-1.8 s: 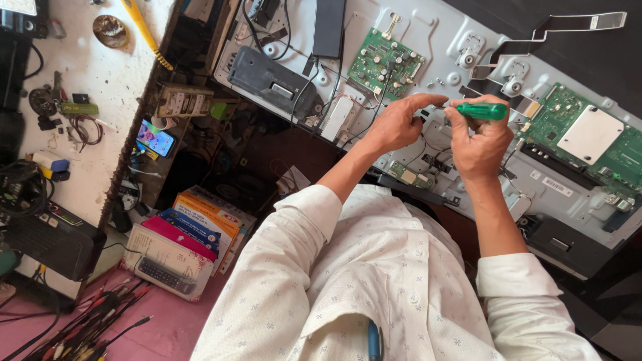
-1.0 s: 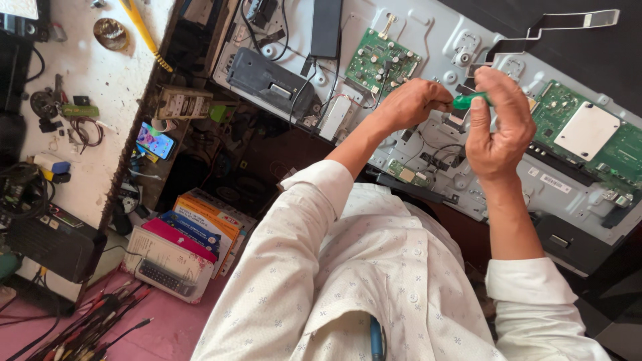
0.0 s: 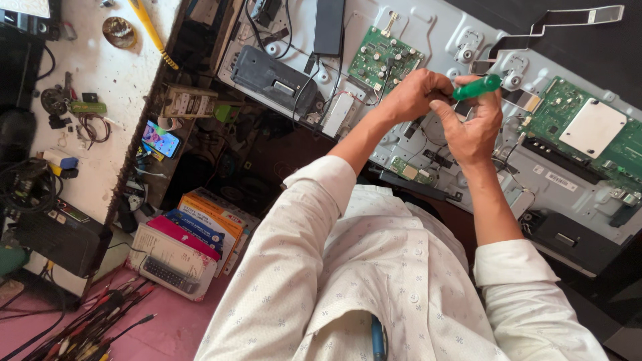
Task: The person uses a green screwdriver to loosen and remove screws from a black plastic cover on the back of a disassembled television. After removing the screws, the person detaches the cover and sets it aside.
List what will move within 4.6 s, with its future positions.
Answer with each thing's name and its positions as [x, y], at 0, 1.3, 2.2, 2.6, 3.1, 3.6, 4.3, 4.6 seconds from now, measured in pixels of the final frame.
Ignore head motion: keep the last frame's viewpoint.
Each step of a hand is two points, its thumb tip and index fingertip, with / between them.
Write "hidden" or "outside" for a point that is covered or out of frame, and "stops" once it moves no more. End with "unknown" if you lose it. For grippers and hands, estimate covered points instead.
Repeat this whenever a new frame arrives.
green-handled screwdriver: [467, 91] [477, 97] [481, 72] [463, 84] [468, 113] [455, 119] [429, 110] [422, 108]
left hand: [440, 102]/[451, 95] [439, 159]/[457, 144] [489, 188]/[488, 185] [454, 173]/[461, 167] [389, 118]/[393, 116] [394, 121]/[396, 118] [386, 133]/[380, 121] [384, 137]/[378, 125]
right hand: [437, 101]/[459, 86] [461, 97]/[483, 93] [462, 80]/[478, 82] [453, 82]/[475, 85] [480, 112]/[515, 99] [460, 118]/[495, 105] [419, 110]/[448, 96] [414, 108]/[439, 94]

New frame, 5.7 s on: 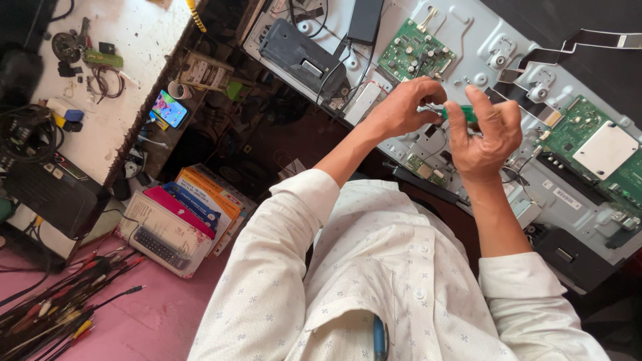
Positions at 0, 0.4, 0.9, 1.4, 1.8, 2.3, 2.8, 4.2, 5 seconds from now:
green-handled screwdriver: [456, 113] [458, 105] [455, 102] [459, 99] [460, 101] [478, 98] [478, 102] outside [639, 290]
left hand: [438, 120]/[441, 102] [440, 112]/[444, 107] [431, 110]/[440, 105] [446, 109]/[447, 102] [444, 112]/[451, 98] [402, 120]/[419, 116] [399, 146]/[413, 143] [439, 176]/[448, 171] [528, 203]/[533, 199]
right hand: [449, 111]/[473, 82] [443, 114]/[481, 74] [437, 107]/[473, 80] [462, 107]/[482, 77] [460, 104]/[482, 92] [472, 98]/[498, 109] [481, 93]/[505, 105] outside [635, 283]/outside

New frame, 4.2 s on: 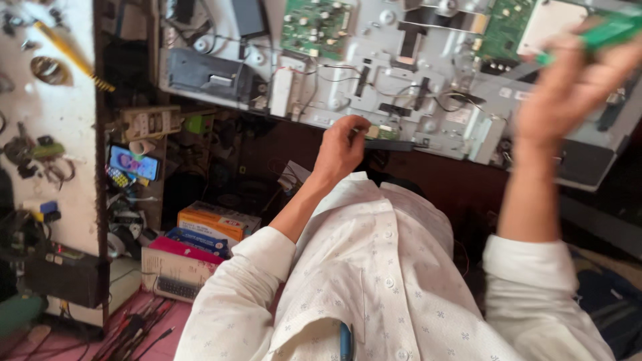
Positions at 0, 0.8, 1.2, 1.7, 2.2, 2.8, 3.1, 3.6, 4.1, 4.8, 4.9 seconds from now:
green-handled screwdriver: [587, 42] [593, 164] [544, 156] [518, 164] [499, 155] [475, 163] [471, 163] [472, 155] [473, 151] [425, 136] [423, 136]
left hand: [361, 134]/[367, 125] [462, 121]/[464, 115] [442, 138]/[448, 133] [430, 152]/[435, 149] [388, 166]/[390, 162] [396, 159]/[401, 153] [396, 159]/[400, 153] [360, 140]/[364, 132] [357, 134]/[375, 125] [364, 135]/[375, 126] [364, 135]/[375, 127]
right hand: [560, 36]/[633, 14] [586, 159]/[607, 144] [546, 153]/[579, 156] [524, 162]/[553, 163] [503, 155]/[539, 147] [475, 160]/[508, 155] [471, 159]/[506, 156] [469, 153]/[507, 151] [468, 150]/[506, 149] [416, 137]/[446, 127] [415, 137]/[445, 126]

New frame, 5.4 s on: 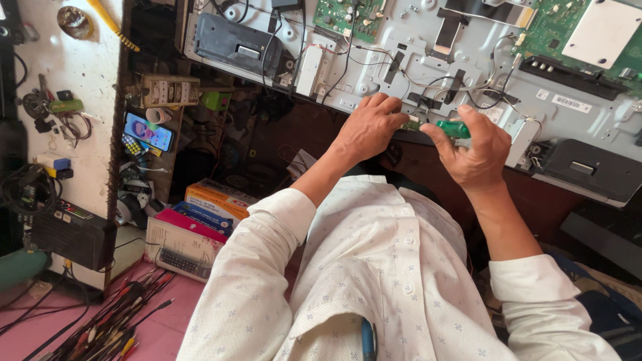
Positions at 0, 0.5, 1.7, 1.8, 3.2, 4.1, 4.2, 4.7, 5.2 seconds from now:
green-handled screwdriver: [447, 128] [451, 129] [456, 129] [456, 128] [446, 130] [462, 116] [502, 113] [516, 152] [469, 151]
left hand: [395, 126]/[406, 121] [439, 139]/[440, 118] [433, 129]/[445, 118] [432, 129]/[438, 119] [432, 176]/[450, 155] [486, 130]/[488, 124] [484, 155]/[491, 141] [416, 148]/[423, 147] [401, 148]/[406, 146]
right hand: [425, 132]/[463, 109] [434, 145]/[467, 105] [444, 132]/[471, 105] [437, 132]/[466, 102] [430, 132]/[448, 132] [444, 119]/[469, 101] [495, 119]/[515, 101] [515, 154]/[582, 140] [463, 149]/[522, 138]

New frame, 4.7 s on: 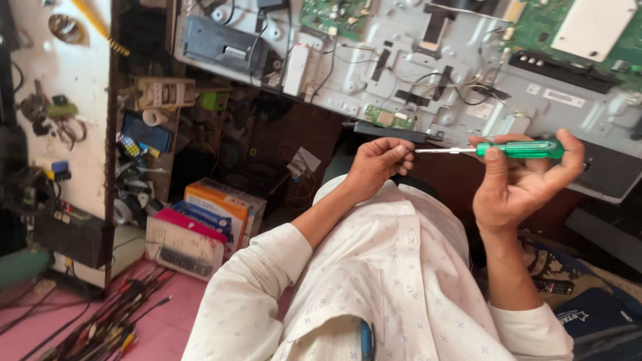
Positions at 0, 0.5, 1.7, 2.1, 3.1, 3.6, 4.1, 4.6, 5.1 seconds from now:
green-handled screwdriver: [492, 150] [451, 150] [377, 109] [374, 114] [378, 102] [376, 107] [369, 99] stops
narrow black plastic cover strip: [390, 132] [390, 132] [390, 132] [390, 132] [390, 132] [390, 132] [390, 132] [390, 132] [375, 135]
left hand: [401, 148]/[408, 147] [386, 148]/[391, 146] [353, 124]/[351, 105] [361, 112]/[360, 105] [363, 110]/[360, 101] [362, 111]/[363, 100] [364, 107]/[370, 98] [362, 139]/[348, 136] [364, 128]/[364, 125]
right hand: [491, 152]/[554, 138] [440, 148]/[494, 136] [358, 115]/[372, 94] [358, 116]/[365, 90] [352, 109]/[364, 94] [345, 105]/[357, 84] [363, 100]/[368, 89] [365, 102]/[373, 95] [353, 100]/[381, 92]

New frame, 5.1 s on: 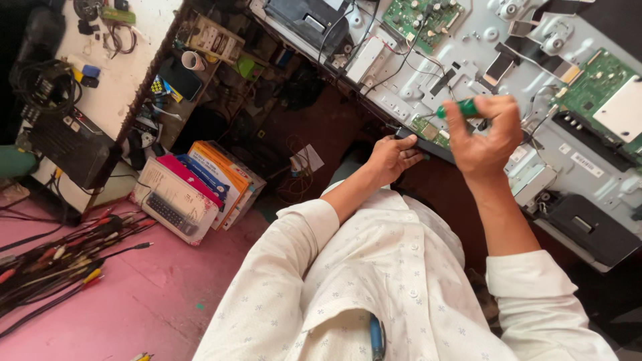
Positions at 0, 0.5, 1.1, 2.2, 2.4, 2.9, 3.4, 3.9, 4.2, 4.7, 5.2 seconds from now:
green-handled screwdriver: [453, 110] [545, 162] [540, 158] stops
narrow black plastic cover strip: [429, 147] [449, 142] [458, 141] [473, 135] [476, 135] [487, 139] [490, 139] [491, 139] [488, 140] [487, 142] [485, 146]
left hand: [412, 137]/[411, 135] [431, 136]/[413, 126] stops
right hand: [444, 103]/[479, 105] [580, 138]/[588, 131] [470, 167]/[484, 159] [462, 169]/[472, 156] [468, 173]/[486, 159] [484, 181]/[494, 177] stops

